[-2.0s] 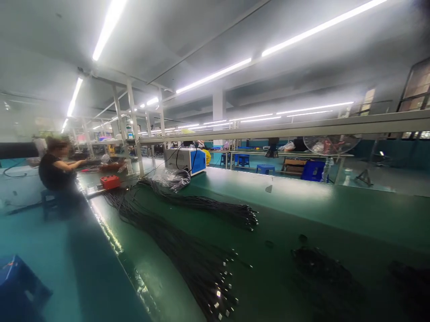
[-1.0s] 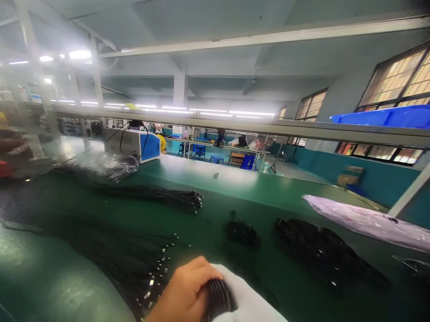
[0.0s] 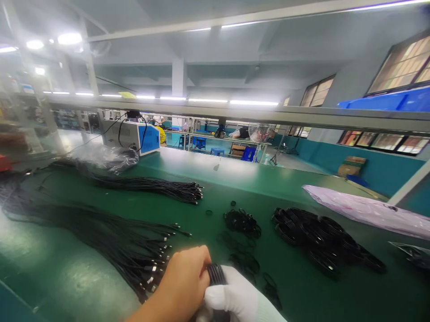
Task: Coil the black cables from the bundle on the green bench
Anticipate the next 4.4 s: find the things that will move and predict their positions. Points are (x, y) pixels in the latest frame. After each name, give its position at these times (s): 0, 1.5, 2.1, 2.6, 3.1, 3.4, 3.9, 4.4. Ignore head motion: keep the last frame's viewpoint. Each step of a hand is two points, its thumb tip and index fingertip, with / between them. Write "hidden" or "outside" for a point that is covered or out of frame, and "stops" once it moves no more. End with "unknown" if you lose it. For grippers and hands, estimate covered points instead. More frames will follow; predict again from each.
black cable: (217, 288) (244, 259) (223, 269) (242, 270) (240, 276) (218, 269) (220, 263) (213, 268)
left hand: (200, 270)/(208, 274) (202, 288)/(219, 254) (215, 294)/(218, 287) (224, 253)/(220, 250) (224, 267)/(240, 249) (225, 253)/(223, 245) (219, 269)/(213, 268) (201, 256)/(216, 252)
right hand: (208, 299)/(199, 289) (231, 278)/(223, 252) (217, 288)/(210, 256) (241, 289)/(220, 258) unknown

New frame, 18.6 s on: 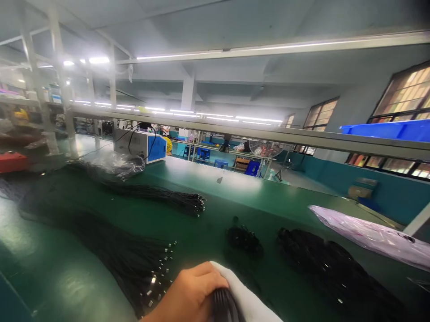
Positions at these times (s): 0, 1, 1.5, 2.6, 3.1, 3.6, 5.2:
black cable: (225, 305) (215, 291) (219, 294) (236, 276) (243, 269) (239, 283) (232, 291)
small black rubber band: hidden hidden hidden hidden (225, 275) (218, 296) hidden
left hand: (214, 293)/(233, 302) (208, 278)/(208, 274) (200, 302)/(206, 294) (229, 247)/(224, 249) (231, 269)/(218, 279) (198, 310)/(207, 311) (222, 277)/(236, 260)

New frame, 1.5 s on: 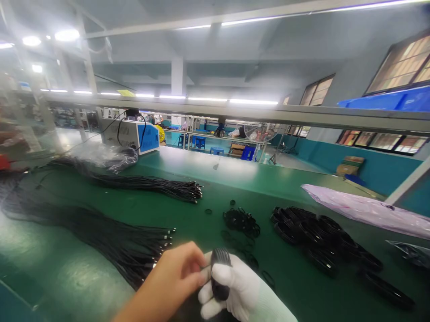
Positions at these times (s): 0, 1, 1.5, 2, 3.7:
black cable: (220, 273) (236, 255) (242, 248) (239, 262) (232, 270)
small black rubber band: hidden hidden (226, 255) (219, 275) hidden
left hand: (203, 281)/(207, 274) (228, 228)/(224, 231) (231, 249)/(219, 259) (200, 289)/(209, 289) (223, 258)/(235, 241)

